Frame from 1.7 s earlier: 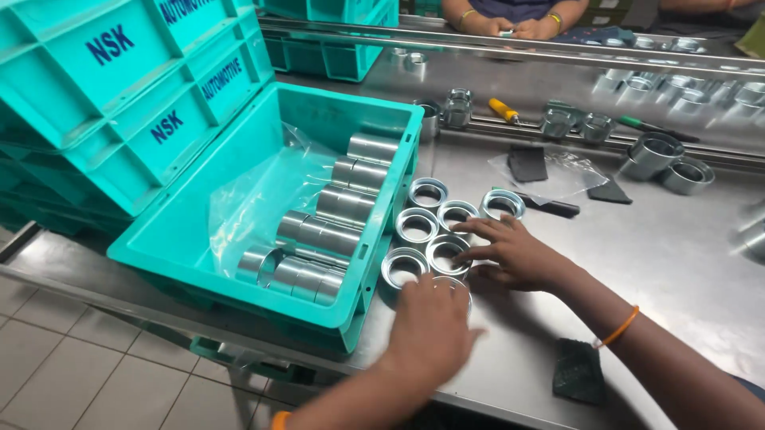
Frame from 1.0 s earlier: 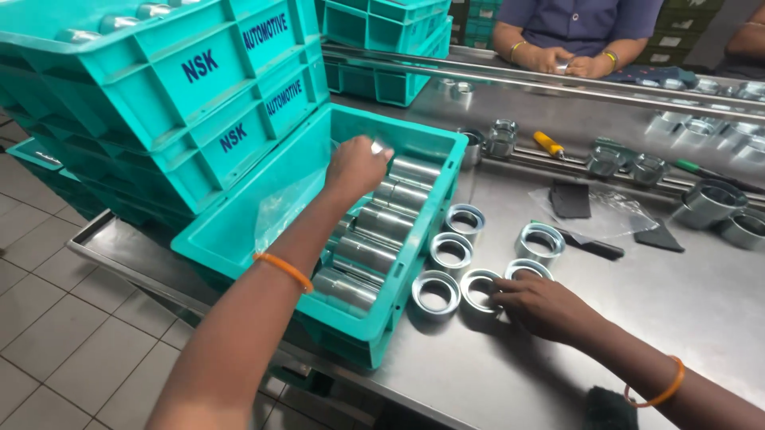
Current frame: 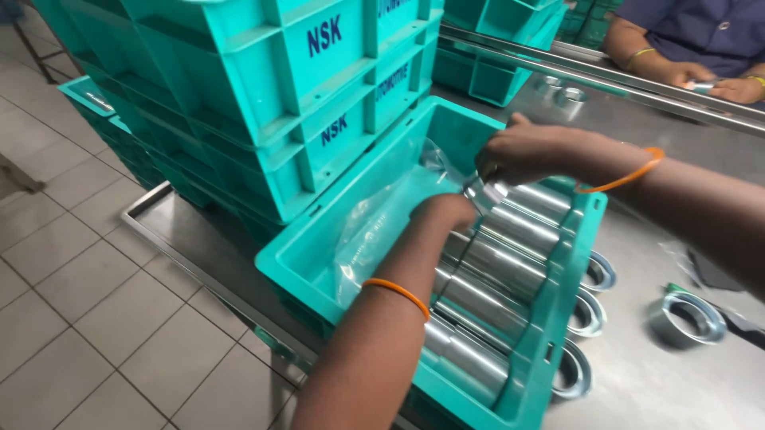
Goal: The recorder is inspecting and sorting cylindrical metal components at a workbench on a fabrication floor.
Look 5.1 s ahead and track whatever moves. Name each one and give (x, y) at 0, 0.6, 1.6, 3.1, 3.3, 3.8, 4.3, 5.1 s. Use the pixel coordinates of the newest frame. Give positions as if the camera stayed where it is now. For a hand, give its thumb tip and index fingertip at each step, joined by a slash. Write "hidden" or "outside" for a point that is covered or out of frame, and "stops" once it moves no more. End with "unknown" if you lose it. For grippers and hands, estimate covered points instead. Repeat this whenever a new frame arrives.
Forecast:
steel ring: (567, 369) (567, 369) (577, 346) (402, 194) (393, 213) (417, 215) hidden hidden
steel ring: (595, 272) (595, 272) (591, 260) (672, 358) (671, 356) (736, 346) (459, 155) hidden
left hand: (453, 217)/(448, 215) (470, 217)/(445, 214) (587, 381)/(576, 371) (421, 175)/(405, 176) (423, 192)/(400, 195) (435, 189)/(409, 186) (427, 196)/(422, 189) (439, 188)/(415, 192)
right hand: (495, 178)/(486, 181) (612, 227)/(578, 200) (576, 283)/(576, 263) (634, 378)/(652, 362) (634, 380)/(659, 374) (723, 354)/(716, 351) (465, 183)/(450, 124) (624, 269)/(591, 214)

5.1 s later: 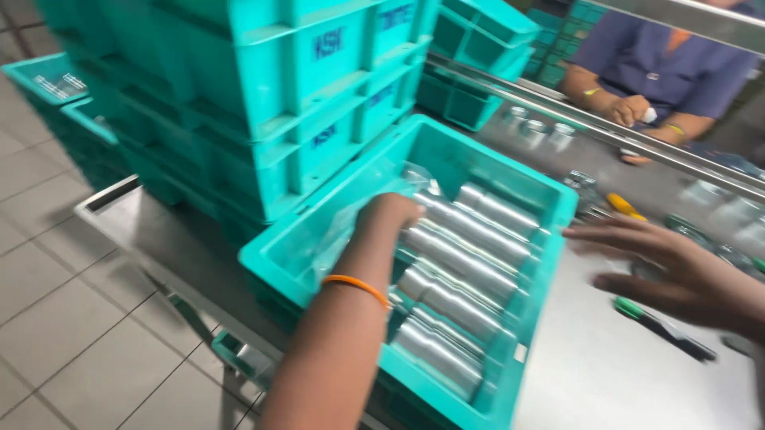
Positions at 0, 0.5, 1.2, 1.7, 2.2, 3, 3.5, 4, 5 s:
left hand: (420, 209)/(397, 212) (403, 214)/(350, 225) (413, 242)/(365, 241) (435, 258)/(389, 216) outside/(755, 368) outside/(715, 400) outside/(700, 419) outside/(700, 426) outside/(702, 419)
right hand: (588, 284)/(559, 235) (690, 393)/(687, 382) (684, 415)/(680, 388) (679, 412)/(674, 389) (739, 421)/(734, 408) outside outside outside outside

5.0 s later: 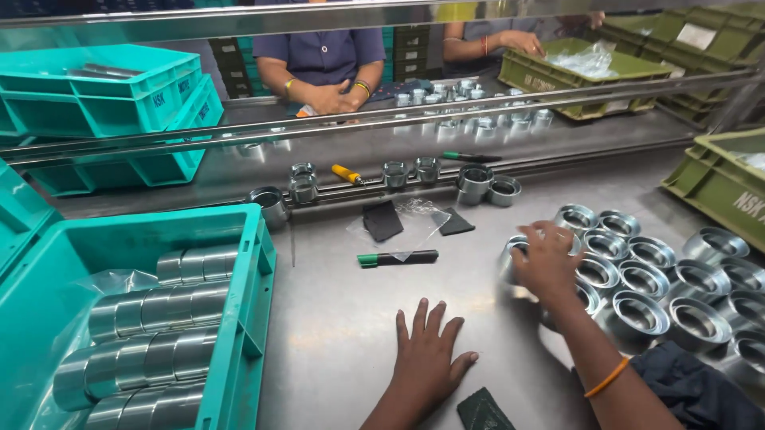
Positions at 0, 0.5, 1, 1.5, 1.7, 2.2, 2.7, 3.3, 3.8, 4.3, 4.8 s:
steel ring: (516, 257) (526, 252) (519, 253) (510, 249) (496, 256) (430, 309) (449, 291) (453, 294) (424, 295) (411, 307) (411, 321)
left hand: (473, 357)/(455, 321) (460, 355)/(447, 323) (457, 347)/(446, 320) (442, 346)/(431, 318) (435, 331)/(422, 304) (401, 295)/(417, 310) (464, 314)/(460, 308) (473, 317)/(464, 312) (395, 289)/(420, 292) (367, 288)/(417, 281) (429, 316)/(370, 254)
right hand: (520, 256)/(531, 233) (493, 265)/(500, 249) (484, 273)/(484, 255) (474, 273)/(471, 254) (475, 285)/(463, 263) (446, 306)/(422, 281) (443, 303)/(429, 282) (450, 300)/(434, 279) (442, 300)/(429, 299) (436, 333)/(425, 306) (495, 269)/(510, 279)

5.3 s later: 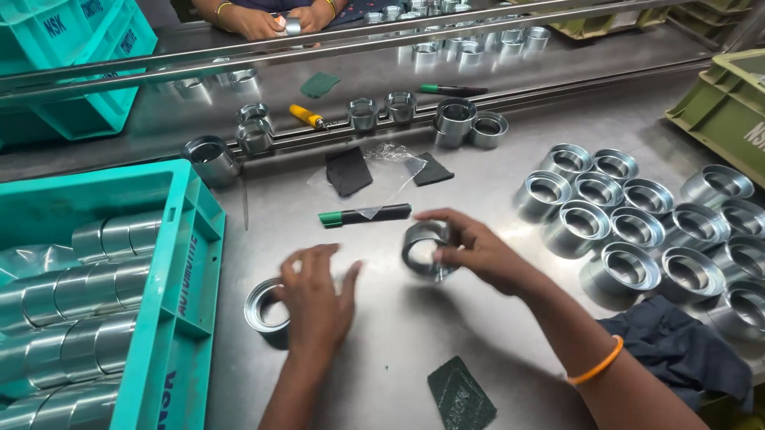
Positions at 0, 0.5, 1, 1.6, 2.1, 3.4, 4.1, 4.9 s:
steel ring: (429, 250) (422, 268) (421, 269) (379, 271) (382, 293) (376, 295) (374, 297) (354, 280)
left hand: (354, 274)/(343, 252) (439, 297)/(431, 285) (443, 300)/(433, 286) (339, 257)/(376, 257) (342, 254)/(381, 244) (350, 272)/(382, 274) (348, 272)/(379, 274) (366, 266)/(356, 253)
right hand: (437, 252)/(420, 224) (418, 271)/(400, 252) (413, 270)/(397, 256) (403, 285)/(393, 261) (408, 345)/(378, 294) (371, 324)/(354, 296) (366, 322)/(359, 275) (477, 217)/(488, 190)

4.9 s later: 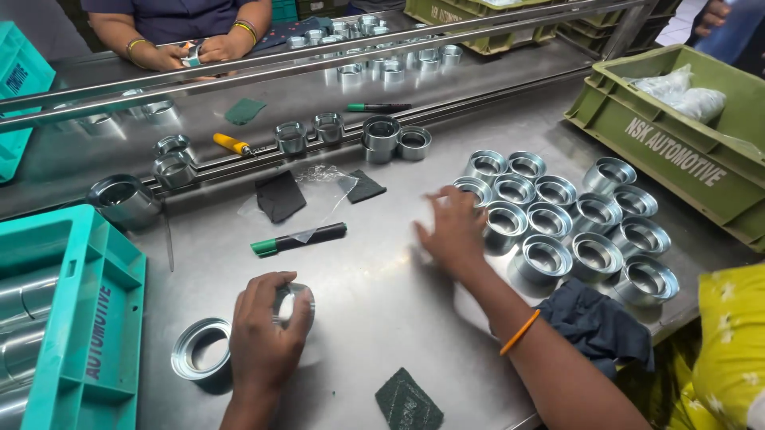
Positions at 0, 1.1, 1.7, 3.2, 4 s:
steel ring: (290, 307) (206, 324) stops
steel ring: (470, 195) (363, 309) (366, 296) (326, 299) (316, 330)
left hand: (301, 291)/(291, 280) (324, 294)/(351, 307) (376, 321)/(373, 311) (293, 296)/(326, 297) (280, 296)/(301, 281)
right hand: (409, 230)/(416, 204) (368, 294)/(346, 270) (357, 296)/(343, 280) (351, 296)/(341, 296) (355, 387)/(317, 348)

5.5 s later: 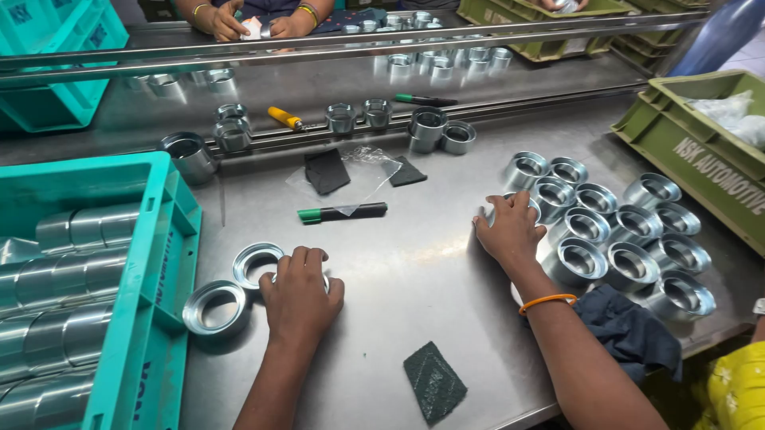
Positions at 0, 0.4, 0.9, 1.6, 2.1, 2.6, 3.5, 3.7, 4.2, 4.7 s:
steel ring: (301, 282) (276, 304) (285, 308) stops
steel ring: (515, 210) (490, 201) (489, 202) (486, 205) (490, 205) (402, 256) (405, 250) (405, 255) (391, 263) (396, 280)
left hand: (331, 283)/(319, 259) (318, 283)/(325, 273) (366, 288)/(381, 268) (386, 299)/(395, 289) (390, 302)/(396, 292) (368, 265)/(370, 254) (423, 296)/(418, 285) (424, 298)/(411, 280) (420, 295)/(410, 282) (422, 340)/(421, 323)
right hand: (477, 222)/(490, 203) (465, 227)/(465, 201) (469, 225)/(462, 202) (462, 226)/(458, 206) (463, 228)/(459, 207) (415, 263)/(400, 225) (406, 274)/(389, 263) (406, 273)/(390, 272) (406, 268)/(391, 280) (394, 264)/(390, 275)

